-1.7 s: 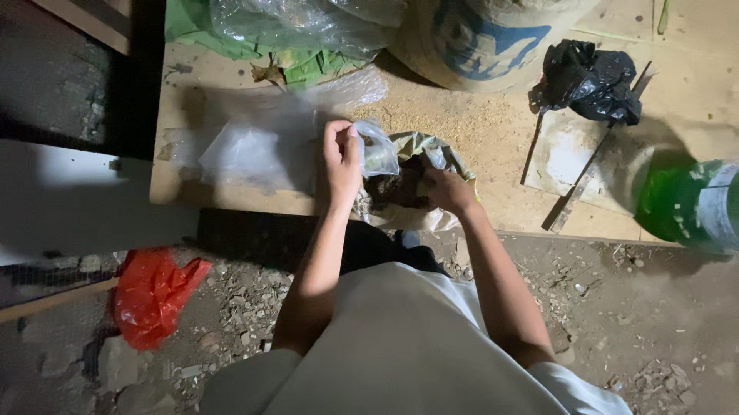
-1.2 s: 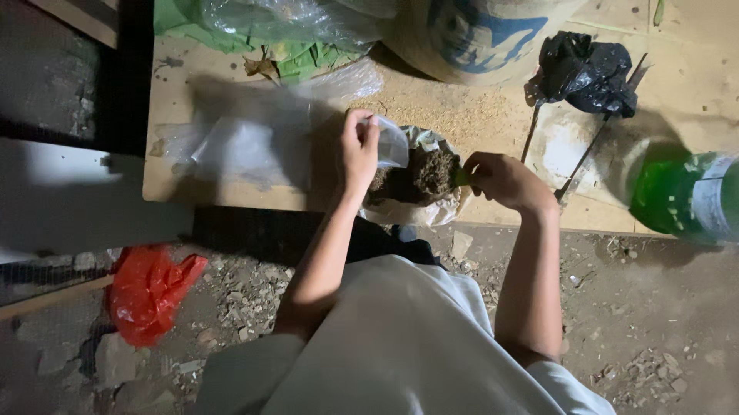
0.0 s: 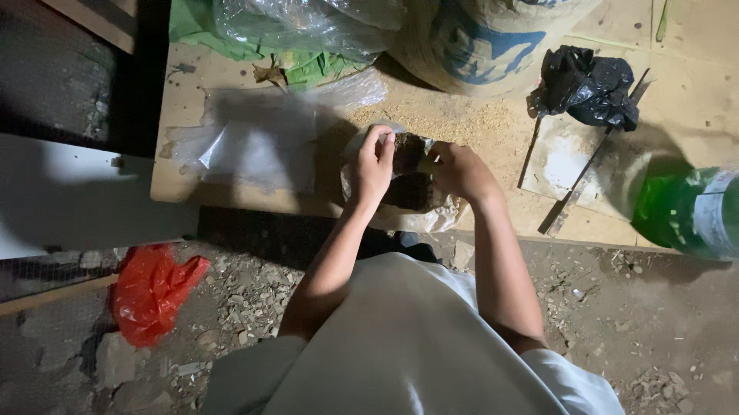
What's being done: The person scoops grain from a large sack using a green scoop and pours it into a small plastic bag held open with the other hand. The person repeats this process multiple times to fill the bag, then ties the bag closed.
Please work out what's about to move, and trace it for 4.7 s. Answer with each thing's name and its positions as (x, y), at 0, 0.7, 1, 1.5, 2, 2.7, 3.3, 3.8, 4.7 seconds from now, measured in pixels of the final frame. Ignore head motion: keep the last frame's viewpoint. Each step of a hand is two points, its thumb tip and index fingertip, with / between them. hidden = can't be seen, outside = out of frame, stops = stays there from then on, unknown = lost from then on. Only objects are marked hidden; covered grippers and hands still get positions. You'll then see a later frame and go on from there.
green plastic scoop: (420, 157) (401, 145) (400, 144) (422, 180) (394, 177) (396, 183) (416, 182) (429, 178) (394, 157)
small clear plastic bag: (381, 150) (389, 150) (381, 148) (372, 150) (365, 150) (367, 154) (376, 153) (386, 158) (385, 160)
left hand: (393, 136)/(391, 135) (378, 134)/(381, 132) (360, 128)/(364, 127) (349, 132)/(349, 129) (346, 137)/(346, 134) (347, 138)/(348, 133) (359, 135)/(359, 130) (379, 142)/(378, 138) (377, 139)/(380, 136)
right hand: (425, 166)/(432, 164) (417, 161)/(419, 160) (429, 166)/(423, 153) (445, 178)/(448, 185) (407, 175)/(411, 177) (403, 182)/(405, 178) (436, 187)/(431, 184) (460, 181)/(452, 171) (419, 178)/(412, 170)

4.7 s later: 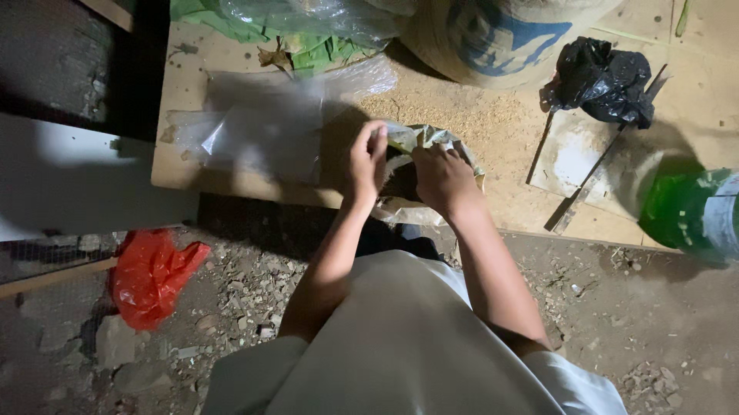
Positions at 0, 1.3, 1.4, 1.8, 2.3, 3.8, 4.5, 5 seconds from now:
green plastic scoop: (402, 148) (399, 177) (397, 177) (399, 171) (401, 178) (442, 155) (391, 138) (414, 122)
small clear plastic bag: (393, 150) (393, 144) (393, 144) (383, 138) (358, 136) (358, 146) (382, 133) (363, 140)
left hand: (385, 128)/(388, 124) (387, 154)/(374, 142) (385, 155)/(375, 141) (363, 135)/(366, 132) (327, 115)/(333, 107) (407, 120)/(408, 116) (372, 116)/(380, 111) (347, 125)/(351, 128)
right hand: (427, 170)/(420, 162) (404, 180)/(415, 180) (404, 177)/(413, 174) (409, 180)/(416, 176) (423, 190)/(425, 182) (463, 174)/(469, 165) (417, 179)/(417, 154) (438, 166)/(446, 155)

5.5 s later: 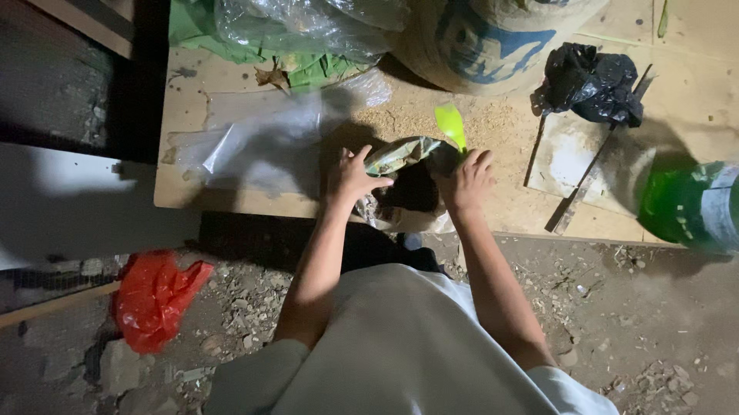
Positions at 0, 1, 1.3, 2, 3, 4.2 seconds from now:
green plastic scoop: (451, 124) (458, 117) (414, 130) (417, 122) (414, 151) (406, 128)
small clear plastic bag: hidden hidden hidden (361, 215) (361, 197) (374, 202)
small open sack of grain: (410, 184) (411, 167) (413, 163) (414, 164) (420, 167) (430, 157)
left hand: (389, 182)/(367, 144) (363, 157)/(349, 138) (383, 175)/(385, 169) (368, 183)/(367, 168) (377, 156)/(370, 129) (370, 175)/(366, 166)
right hand: (434, 172)/(475, 157) (468, 163)/(485, 144) (421, 166)/(423, 155) (432, 163)/(437, 129) (434, 189)/(434, 153) (410, 175)/(411, 171)

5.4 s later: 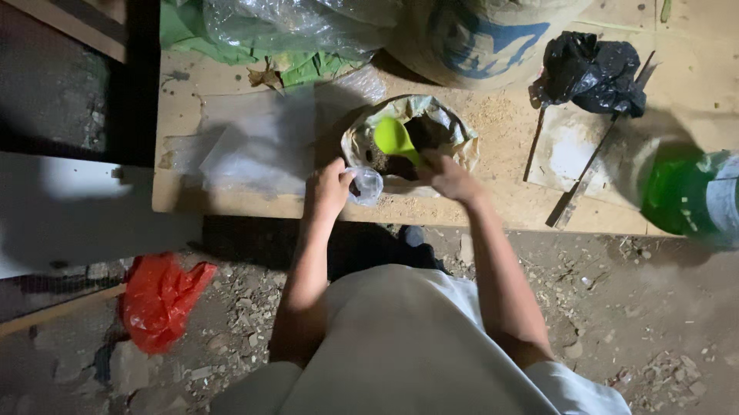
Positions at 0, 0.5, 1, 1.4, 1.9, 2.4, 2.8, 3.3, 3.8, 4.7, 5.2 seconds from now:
green plastic scoop: (395, 139) (412, 159) (395, 167) (404, 156) (426, 150) (407, 157) (397, 164) (378, 156) (390, 146) (384, 145) (402, 162)
small clear plastic bag: (365, 186) (364, 186) (368, 188) (371, 185) (378, 177) (369, 183) (366, 180) (364, 176) (361, 169) (356, 180) (361, 181)
left hand: (354, 169)/(344, 170) (352, 172)/(345, 170) (358, 172)/(349, 172) (362, 166)/(353, 170) (375, 149)/(365, 157) (375, 134)/(367, 144) (372, 140)/(369, 141) (364, 134)/(364, 131) (341, 142)/(342, 127) (353, 159)/(345, 159) (355, 163)/(348, 161)
right hand: (421, 174)/(416, 172) (410, 175)/(421, 181) (403, 169)/(407, 164) (422, 165)/(422, 161) (452, 163)/(448, 159) (434, 169)/(431, 161) (408, 163)/(416, 163) (397, 162)/(402, 166) (417, 151)/(426, 169) (404, 165)/(409, 173) (413, 178)/(420, 179)

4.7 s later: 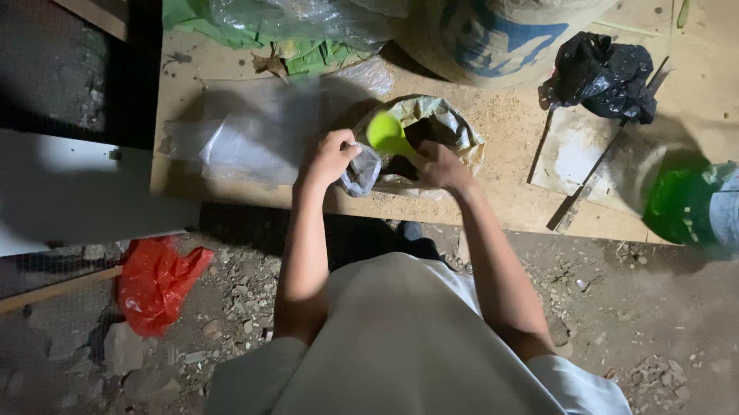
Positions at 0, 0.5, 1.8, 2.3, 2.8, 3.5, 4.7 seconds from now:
green plastic scoop: (390, 136) (407, 154) (423, 152) (426, 148) (407, 156) (380, 152) hidden
small clear plastic bag: (360, 171) (365, 172) (374, 168) (373, 168) (367, 169) (367, 168) (335, 167)
left hand: (358, 149)/(350, 149) (359, 153)/(353, 151) (373, 146)/(364, 150) (375, 133)/(370, 136) (381, 126)/(374, 131) (373, 127)/(370, 130) (331, 142)/(324, 149)
right hand: (410, 157)/(415, 166) (418, 171)/(424, 173) (442, 165)/(441, 174) (466, 165)/(452, 151) (419, 159)/(433, 165) (401, 151)/(406, 152) (424, 159)/(430, 162)

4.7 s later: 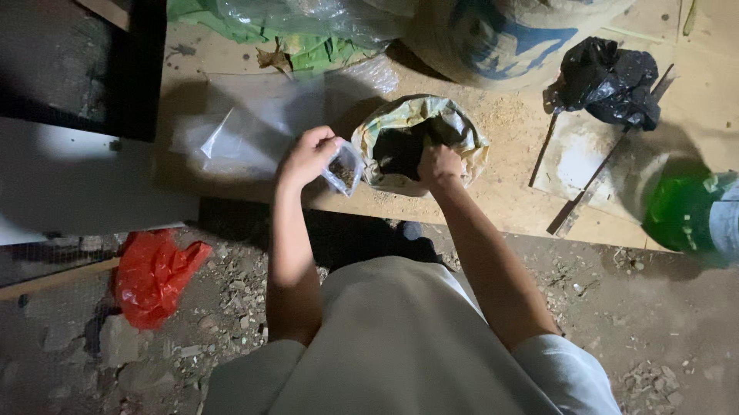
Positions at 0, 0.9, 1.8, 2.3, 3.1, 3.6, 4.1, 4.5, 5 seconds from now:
green plastic scoop: hidden (397, 154) (433, 165) (406, 183) (409, 172) (430, 170) (412, 163) (401, 158) (431, 164)
small clear plastic bag: (342, 167) (360, 175) (373, 187) (369, 190) (362, 183) (373, 182) (370, 178) (374, 179) (374, 189)
left hand: (339, 142)/(331, 149) (360, 152)/(359, 154) (382, 146)/(377, 148) (380, 149)/(381, 147) (368, 147)/(366, 151) (376, 148)/(370, 154) (372, 150)/(367, 153) (378, 154)/(373, 157) (382, 155)/(380, 158)
right hand: (429, 162)/(434, 166) (412, 162)/(418, 158) (464, 178)/(457, 179) (411, 183)/(435, 193) (438, 176)/(444, 209) (442, 168)/(448, 177) (410, 168)/(417, 170) (407, 163)/(416, 166) (452, 179)/(447, 179)

